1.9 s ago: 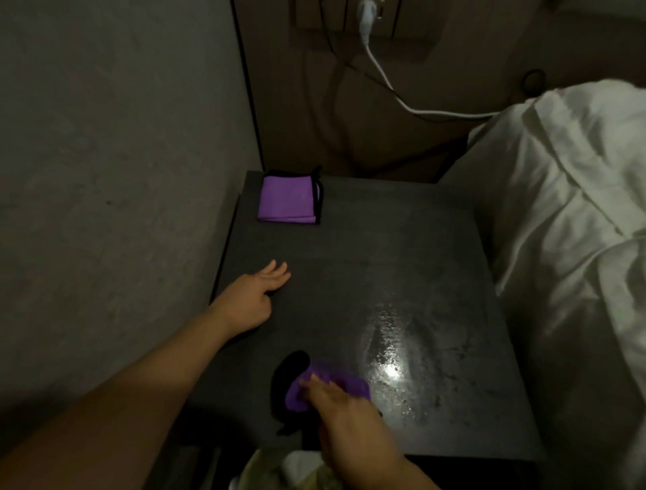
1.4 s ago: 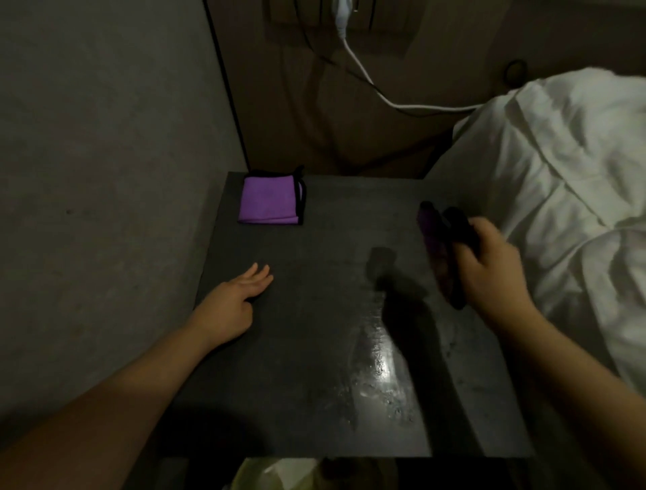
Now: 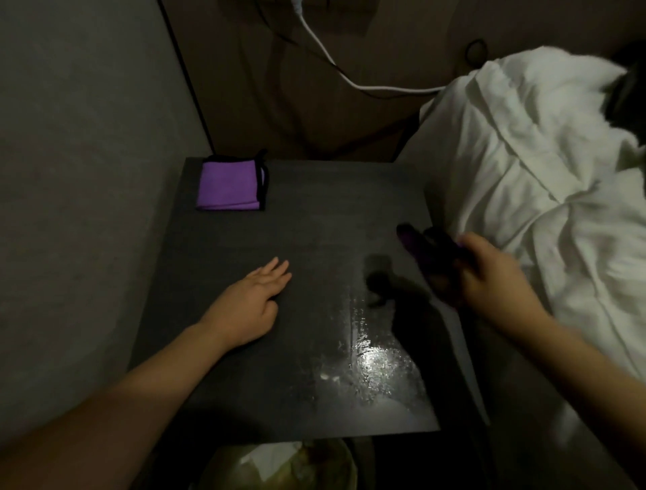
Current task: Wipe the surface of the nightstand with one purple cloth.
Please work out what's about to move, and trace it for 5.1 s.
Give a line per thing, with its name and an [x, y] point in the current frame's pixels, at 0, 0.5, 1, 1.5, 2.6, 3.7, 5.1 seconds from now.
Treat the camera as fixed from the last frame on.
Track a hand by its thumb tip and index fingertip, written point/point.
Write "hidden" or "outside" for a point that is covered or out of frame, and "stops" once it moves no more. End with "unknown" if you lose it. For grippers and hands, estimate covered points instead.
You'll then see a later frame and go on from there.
dark purple cloth with black trim: [434, 257] [403, 248] [382, 376] [433, 288] [357, 300] [379, 314] [393, 290]
right hand: [449, 257]/[446, 251] [410, 265]/[399, 237] [392, 405]/[366, 374] [440, 297]/[425, 283] [374, 284]/[358, 270] [381, 335]/[367, 307] [405, 312]/[394, 291]

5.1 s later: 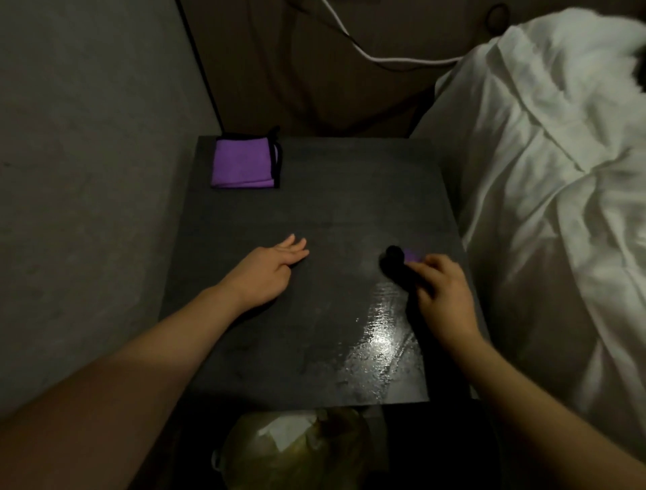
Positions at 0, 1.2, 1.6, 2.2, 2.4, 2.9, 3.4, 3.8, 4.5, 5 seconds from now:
dark purple cloth with black trim: [409, 266] [448, 271] [451, 294] [282, 464] [334, 383] [270, 414] [480, 268] [460, 333] [371, 312] [268, 363]
left hand: [280, 265]/[307, 245] [278, 310]/[305, 279] [270, 319]/[297, 286] [271, 319]/[300, 289] [269, 312]/[300, 293] [266, 307]/[295, 293] [269, 317]/[299, 291] [269, 317]/[297, 289] [262, 302]/[290, 277] [224, 270]/[244, 246]
right hand: [421, 287]/[410, 267] [459, 283]/[450, 264] [461, 310]/[454, 290] outside/[277, 463] [352, 411]/[327, 379] [290, 430]/[262, 411] [490, 283]/[477, 264] [474, 365]/[464, 331] [367, 327]/[360, 306] [263, 383]/[244, 357]

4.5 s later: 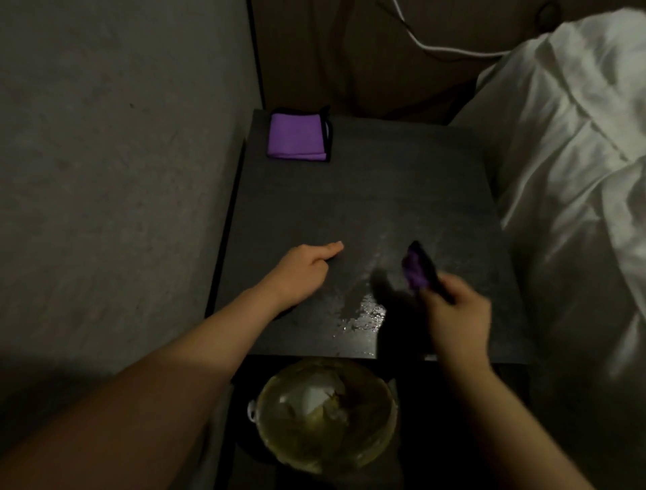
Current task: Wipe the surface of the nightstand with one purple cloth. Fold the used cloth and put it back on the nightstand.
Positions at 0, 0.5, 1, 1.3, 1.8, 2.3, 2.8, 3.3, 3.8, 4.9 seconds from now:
dark purple cloth with black trim: [422, 273] [321, 315] [331, 215] [295, 243] [315, 381] [361, 332] [371, 182] [378, 151] [369, 116] [371, 141]
left hand: [318, 260]/[341, 242] [285, 228]/[301, 209] [284, 209]/[301, 183] [262, 202]/[278, 179] [282, 217]/[300, 194] [304, 229]/[322, 207] [384, 167]/[388, 171] [371, 140]/[387, 119] [357, 116]/[358, 115] [349, 118]/[342, 114]
right hand: [417, 287]/[414, 266] [317, 331]/[298, 309] [340, 225]/[331, 201] [263, 257]/[244, 247] [333, 368]/[319, 343] [351, 327]/[333, 294] [368, 179]/[367, 142] [387, 144]/[380, 113] [404, 89]/[387, 86] [390, 113]/[377, 109]

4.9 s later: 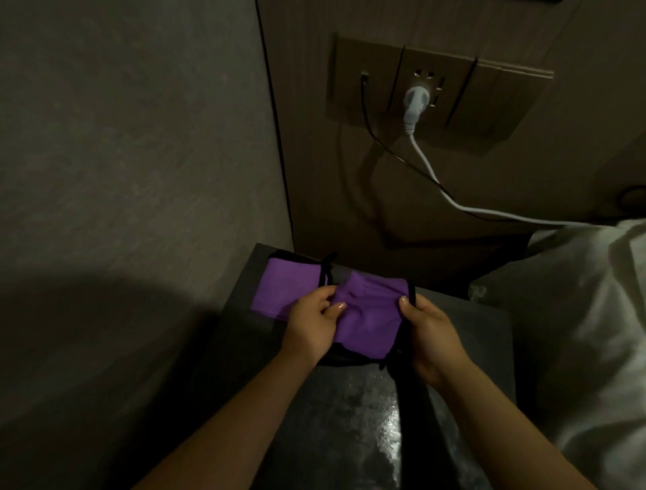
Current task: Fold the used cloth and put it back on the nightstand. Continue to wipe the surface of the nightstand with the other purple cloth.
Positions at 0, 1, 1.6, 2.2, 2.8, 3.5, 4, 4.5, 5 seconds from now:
dark purple cloth with black trim: [370, 316] [366, 299] stops
light purple folded cloth with black trim: [289, 288] [289, 288] [295, 280] [275, 277] [276, 372] [290, 381] [274, 362] [248, 433] outside
left hand: [342, 299]/[340, 284] [360, 308]/[353, 269] [282, 310]/[279, 275] [212, 312]/[225, 279] [246, 364]/[259, 349] [241, 335]/[266, 299] [252, 339]/[277, 303] [246, 368]/[271, 324] [230, 388]/[262, 340]
right hand: [394, 300]/[381, 289] [376, 345]/[372, 318] [287, 312]/[284, 277] [255, 294]/[252, 265] [253, 414]/[244, 380] [288, 383]/[266, 375] [255, 405]/[249, 366] outside/[218, 440] outside

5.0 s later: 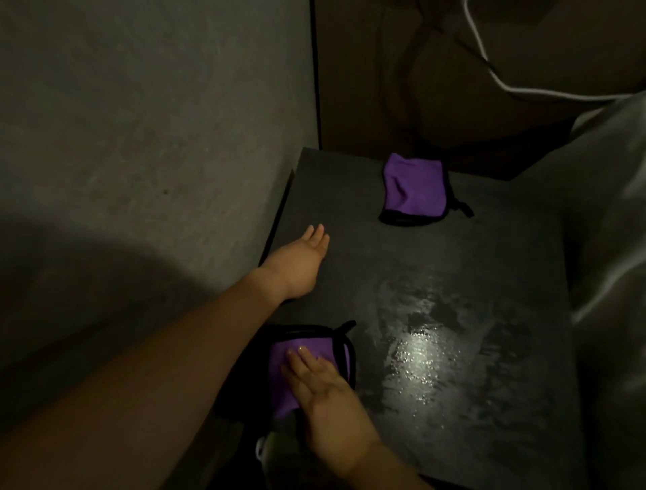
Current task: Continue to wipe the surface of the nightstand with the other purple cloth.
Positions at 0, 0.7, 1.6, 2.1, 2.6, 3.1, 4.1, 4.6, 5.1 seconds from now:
light purple folded cloth with black trim: [307, 371] [388, 253] [359, 373] [355, 410] [302, 345] [305, 409] [440, 285] [406, 372] [385, 439]
left hand: [305, 265]/[327, 227] [298, 263]/[331, 231] [307, 273]/[328, 236] [305, 292]/[328, 251] [301, 294]/[327, 253] [306, 298]/[327, 253] [310, 308]/[329, 256] [317, 319]/[336, 267] [321, 309]/[337, 264]
right hand: [297, 420]/[277, 383] [387, 268]/[378, 235] [350, 409]/[339, 365] [364, 439]/[341, 394] [280, 385]/[277, 348] [290, 451]/[278, 409] [427, 305]/[424, 271] [396, 412]/[385, 363] [373, 433]/[363, 410]

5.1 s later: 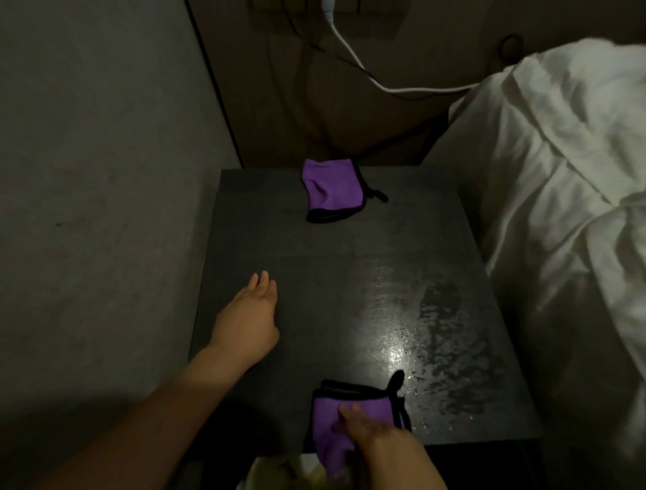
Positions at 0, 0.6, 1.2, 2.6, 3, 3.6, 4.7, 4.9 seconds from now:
dark purple cloth with black trim: [334, 189] [333, 187] [305, 186] [259, 192] stops
light purple folded cloth with black trim: [355, 422] [383, 296] [383, 275] [342, 181] [345, 224] [354, 391] [382, 190] [388, 215]
left hand: [266, 316]/[273, 269] [319, 170]/[300, 184] [275, 172]/[271, 171] [286, 228]/[281, 200] [283, 225]/[282, 199] [281, 228]/[282, 192] [333, 229]/[342, 196] [337, 229]/[341, 195]
right hand: [341, 419]/[328, 401] [392, 294]/[379, 300] [397, 282]/[385, 279] [334, 193]/[324, 166] [345, 247]/[327, 230] [321, 419]/[304, 412] [374, 208]/[364, 185] [385, 235]/[372, 219]

